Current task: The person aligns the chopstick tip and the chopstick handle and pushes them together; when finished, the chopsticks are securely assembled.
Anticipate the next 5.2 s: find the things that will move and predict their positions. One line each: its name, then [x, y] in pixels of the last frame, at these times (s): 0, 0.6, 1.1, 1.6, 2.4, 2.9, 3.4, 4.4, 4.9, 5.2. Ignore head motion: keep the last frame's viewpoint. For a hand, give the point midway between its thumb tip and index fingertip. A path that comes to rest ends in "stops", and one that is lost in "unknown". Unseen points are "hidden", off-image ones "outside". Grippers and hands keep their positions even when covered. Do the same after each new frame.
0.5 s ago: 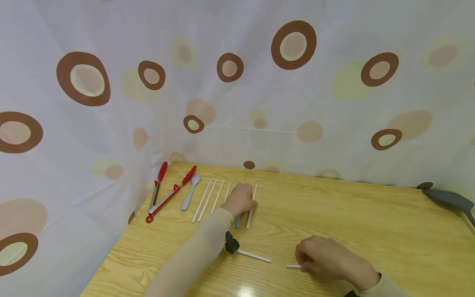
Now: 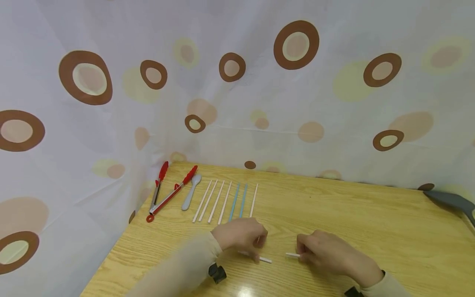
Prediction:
white chopstick handle piece: [259, 258] [264, 239] [272, 214] [272, 214] [271, 214] [273, 217] [274, 217] [278, 211] [272, 212] [265, 207]
white chopstick tip piece: [296, 256] [295, 238] [295, 214] [294, 215] [293, 217] [293, 219] [290, 219] [288, 204] [276, 201] [267, 200]
left hand: [264, 248] [267, 236] [275, 213] [276, 214] [276, 214] [275, 215] [276, 216] [281, 213] [277, 215] [275, 216]
right hand: [302, 253] [300, 235] [299, 214] [298, 215] [298, 217] [298, 218] [296, 217] [298, 200] [281, 195] [272, 197]

